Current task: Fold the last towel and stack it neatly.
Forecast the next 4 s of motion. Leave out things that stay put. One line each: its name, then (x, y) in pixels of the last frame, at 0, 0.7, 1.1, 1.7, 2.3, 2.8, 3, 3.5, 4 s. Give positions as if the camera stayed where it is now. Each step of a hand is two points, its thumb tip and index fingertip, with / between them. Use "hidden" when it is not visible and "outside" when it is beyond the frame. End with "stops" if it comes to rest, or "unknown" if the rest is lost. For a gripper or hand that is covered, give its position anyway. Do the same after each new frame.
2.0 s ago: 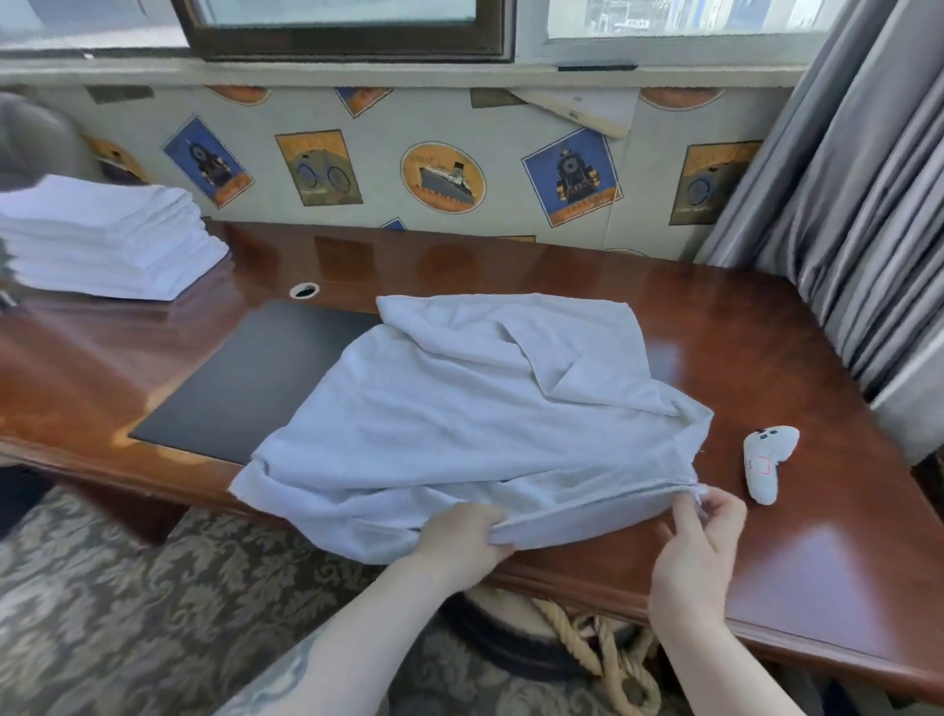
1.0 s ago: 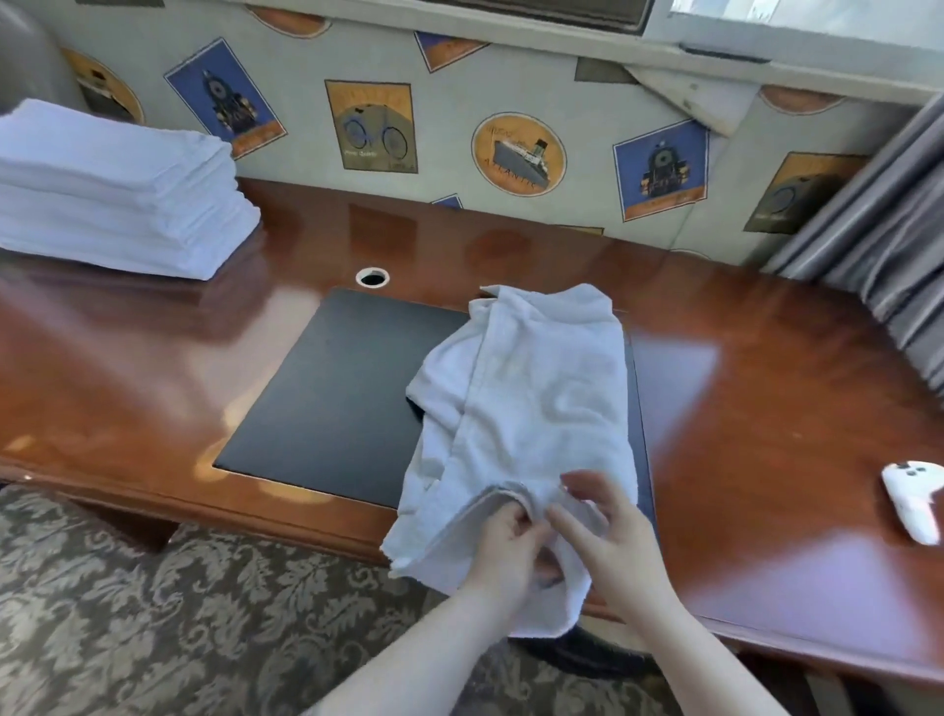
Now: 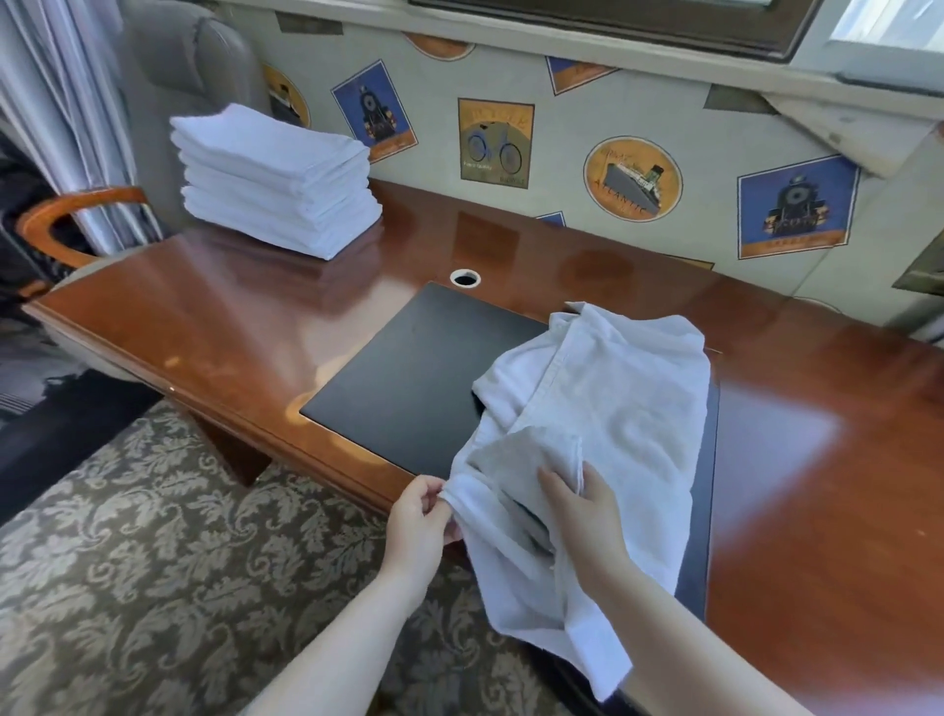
white towel: (590, 465) (647, 429) (683, 431) (694, 473) (737, 409) (732, 395) (739, 370) outside hidden
left hand: (449, 492)/(457, 497) (515, 411)/(524, 409) (586, 407)/(587, 355) (663, 351)/(676, 360) (713, 222)/(721, 226) (686, 197)/(706, 199) (663, 164)/(681, 165) outside unknown
right hand: (546, 470)/(540, 477) (558, 423)/(536, 406) (588, 399)/(574, 391) (703, 360)/(758, 352) (850, 558)/(851, 464) (855, 605)/(905, 612) (937, 559)/outside outside unknown

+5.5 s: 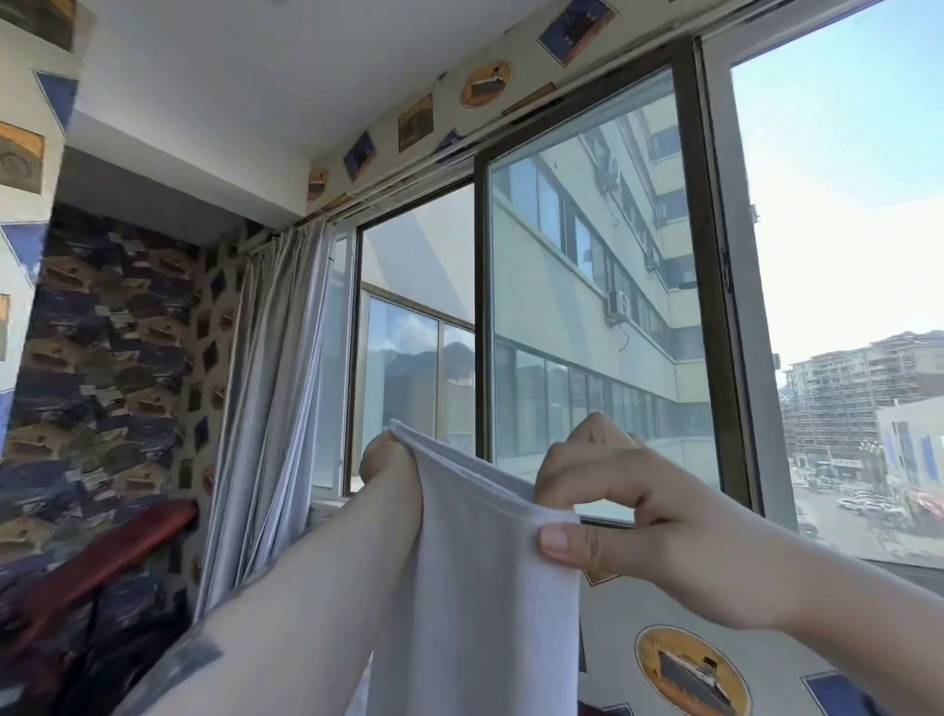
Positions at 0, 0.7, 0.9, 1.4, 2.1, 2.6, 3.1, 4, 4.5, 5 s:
white towel: (479, 598) (535, 588) (551, 599) (569, 592) (568, 710) (681, 598) outside outside outside outside
left hand: (388, 433)/(396, 436) (390, 447)/(405, 448) (401, 468)/(416, 470) (415, 436)/(423, 446) (400, 474)/(416, 464) (541, 458)/(577, 460) outside outside unknown
right hand: (531, 538)/(547, 566) (665, 454)/(698, 465) (671, 458)/(704, 457) (703, 443)/(739, 463) (722, 492)/(705, 470) (790, 429)/(799, 417) (607, 635)/(608, 613) outside outside outside

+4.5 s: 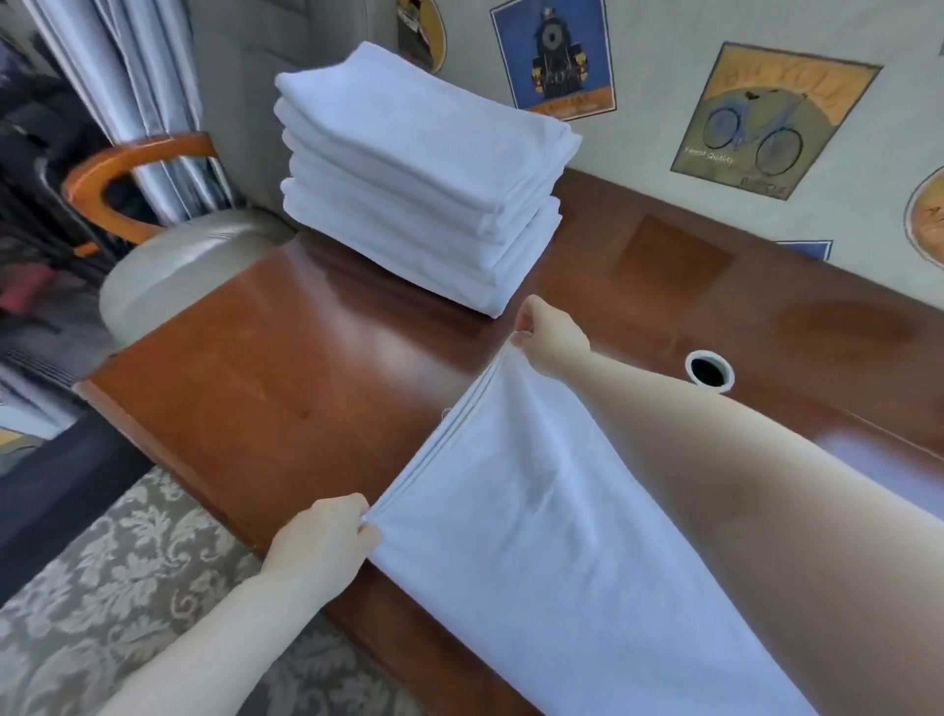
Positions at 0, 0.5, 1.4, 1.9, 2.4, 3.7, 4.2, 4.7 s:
white towel: (568, 568) (603, 546) (601, 566) (591, 568) (584, 556) (801, 675) (821, 715) outside
right hand: (522, 332)/(523, 328) (519, 409)/(511, 382) (285, 535)/(324, 524) (361, 688)/(375, 668) (407, 470)/(429, 454) outside outside outside

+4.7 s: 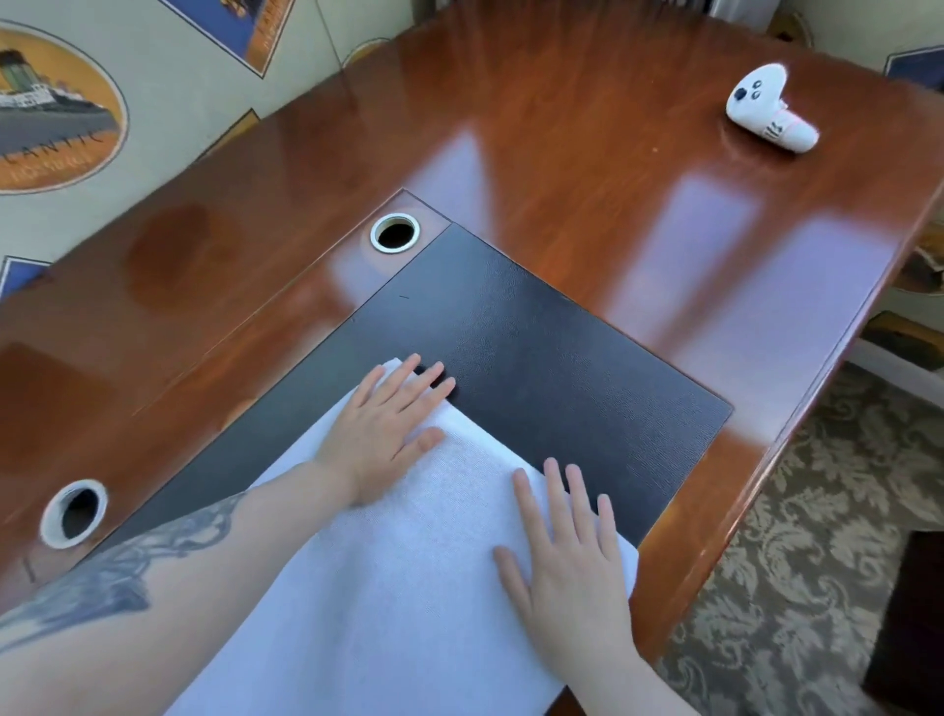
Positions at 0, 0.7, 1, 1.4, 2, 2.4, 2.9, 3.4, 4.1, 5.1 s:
white towel: (406, 590) (344, 617) (375, 589) (401, 565) (350, 639) (311, 686) (285, 700) (335, 672) (337, 659) outside
left hand: (442, 427)/(451, 378) (410, 395)/(416, 376) (429, 348)/(431, 341) (448, 312)/(461, 310) (323, 328)/(370, 335) (197, 475)/(252, 486) (222, 520)/(267, 531) (404, 516)/(385, 446) (376, 449)/(409, 411) outside
right hand: (502, 548)/(522, 482) (544, 582)/(549, 550) (583, 547)/(581, 492) (637, 494)/(656, 509) (634, 563)/(636, 561) outside outside (418, 603)/(457, 518) (526, 593)/(558, 578) outside

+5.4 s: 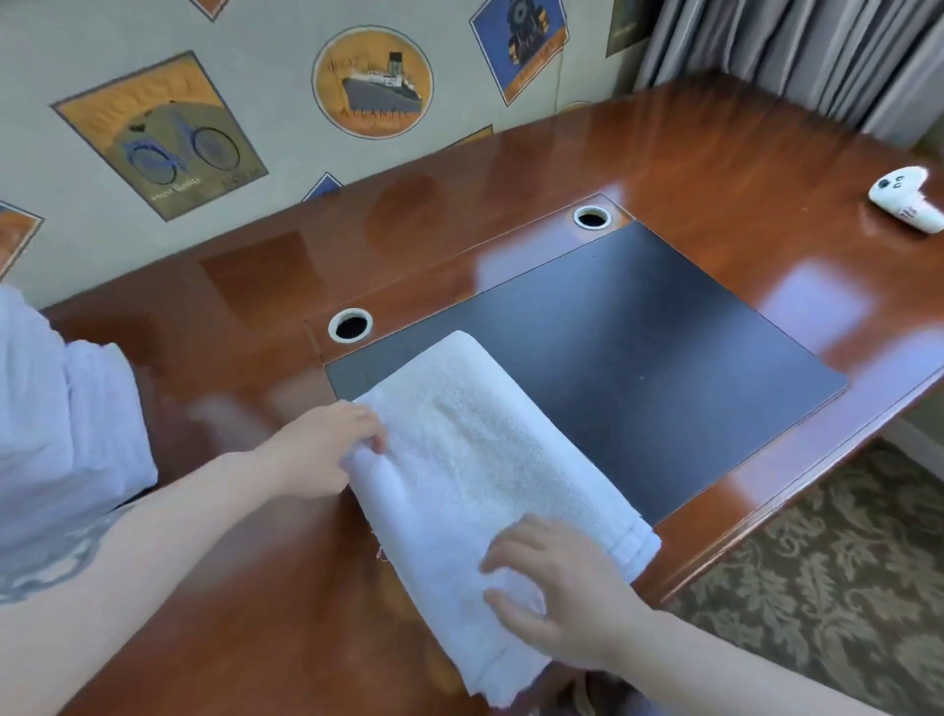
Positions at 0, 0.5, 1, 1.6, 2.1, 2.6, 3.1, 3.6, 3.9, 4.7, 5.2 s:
white towel: (487, 502) (481, 508) (472, 493) (471, 497) (414, 486) (311, 468) outside outside outside outside outside
left hand: (335, 461)/(379, 452) (465, 510)/(488, 435) (453, 515)/(389, 498) (326, 604)/(269, 625) unknown
right hand: (485, 587)/(485, 573) (515, 584)/(534, 548) (493, 498)/(455, 455) (512, 364)/(504, 351) unknown

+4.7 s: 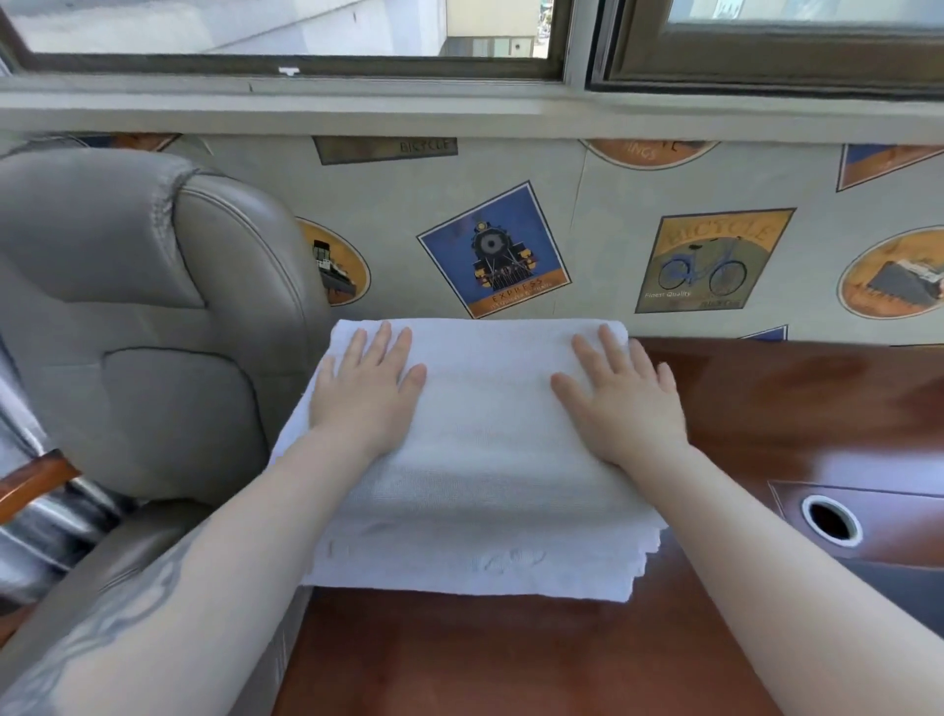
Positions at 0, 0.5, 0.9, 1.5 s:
white towel: (479, 413) (473, 423) (469, 415) (481, 319)
stack of folded white towels: (479, 549) (479, 549) (475, 548) (483, 422)
left hand: (413, 360)/(400, 320) (316, 465)/(232, 482) (371, 492)/(358, 512) (420, 360)/(408, 408)
right hand: (559, 374)/(577, 332) (631, 489)/(704, 488) (575, 502)/(594, 530) (561, 368)/(586, 426)

